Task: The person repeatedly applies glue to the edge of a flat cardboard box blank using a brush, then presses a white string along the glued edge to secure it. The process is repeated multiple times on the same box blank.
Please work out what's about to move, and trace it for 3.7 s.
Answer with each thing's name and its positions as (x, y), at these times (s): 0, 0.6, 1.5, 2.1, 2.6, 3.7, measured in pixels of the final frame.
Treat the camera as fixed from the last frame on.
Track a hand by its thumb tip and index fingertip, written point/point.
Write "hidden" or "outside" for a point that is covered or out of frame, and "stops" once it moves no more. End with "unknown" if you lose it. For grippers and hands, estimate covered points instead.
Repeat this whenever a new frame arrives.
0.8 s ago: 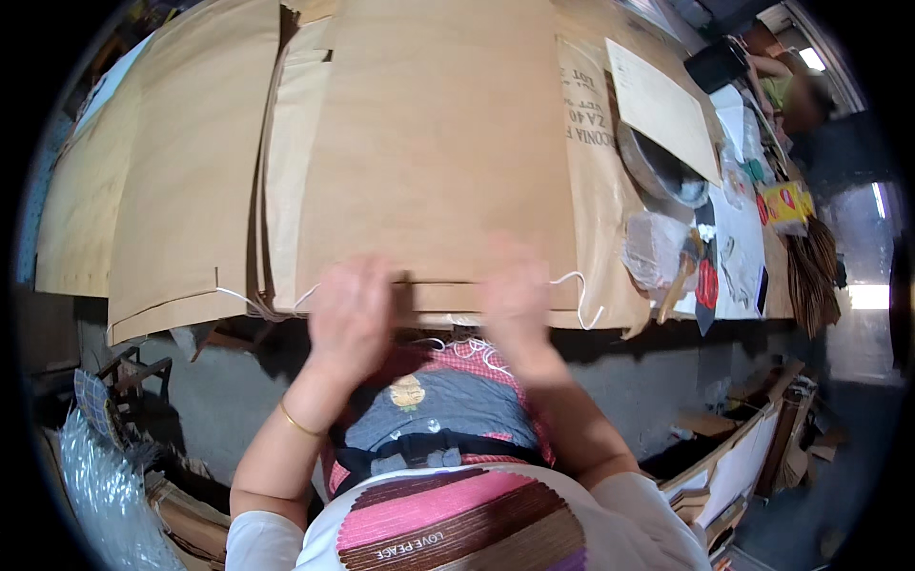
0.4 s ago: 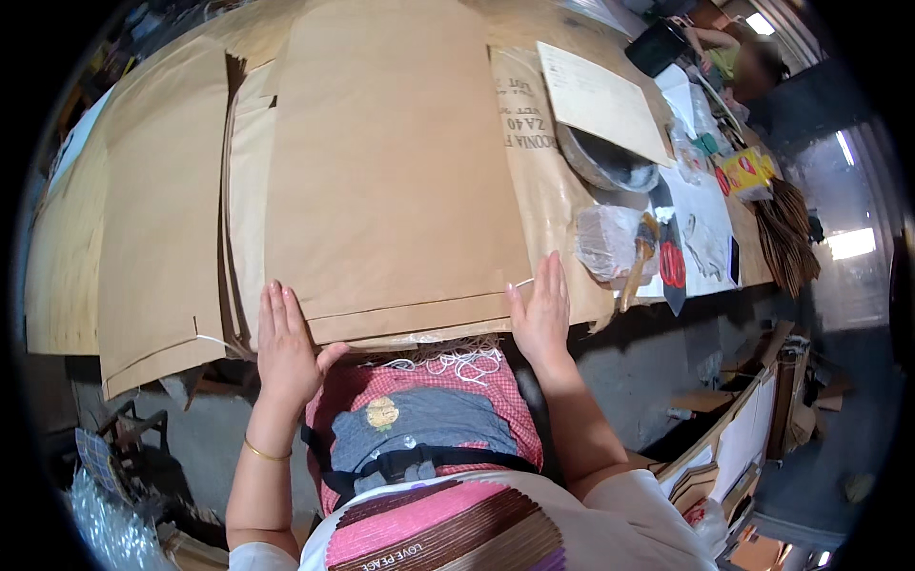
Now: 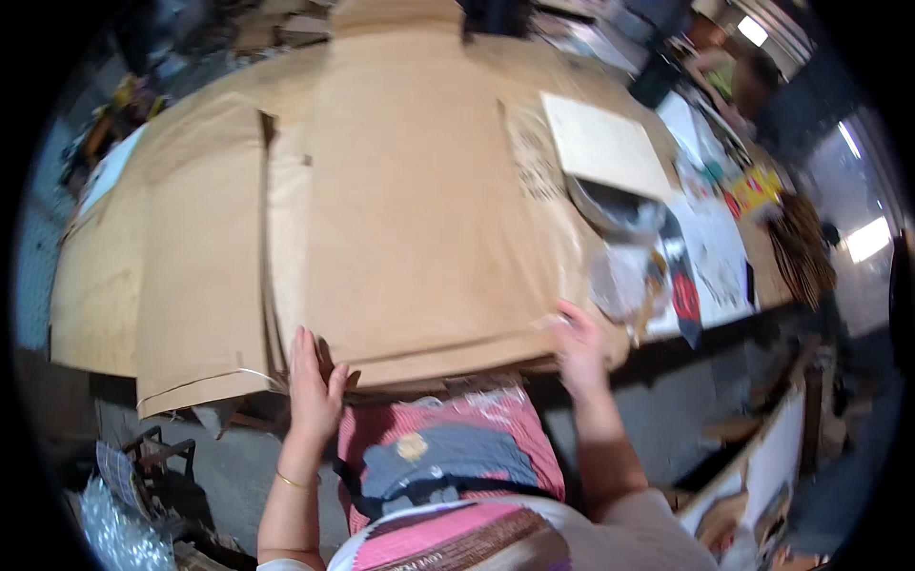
folded brown cardboard blank with string attached: (417, 226) (229, 252) (211, 256) stops
wooden-handled glue brush: (652, 290) (652, 290) (645, 302) (666, 204) (658, 219) (509, 333)
white string: hidden hidden hidden hidden (410, 417) (397, 398)
left hand: (345, 368)/(307, 331) (159, 390)/(167, 394) (383, 424)/(384, 411) (378, 414)/(384, 403) (379, 441)/(376, 439) (351, 419)/(347, 414)
right hand: (557, 328)/(559, 303) (375, 323)/(367, 305) (656, 317)/(651, 294) (658, 193)/(662, 209) (664, 192)/(661, 203) (495, 333)/(501, 335)

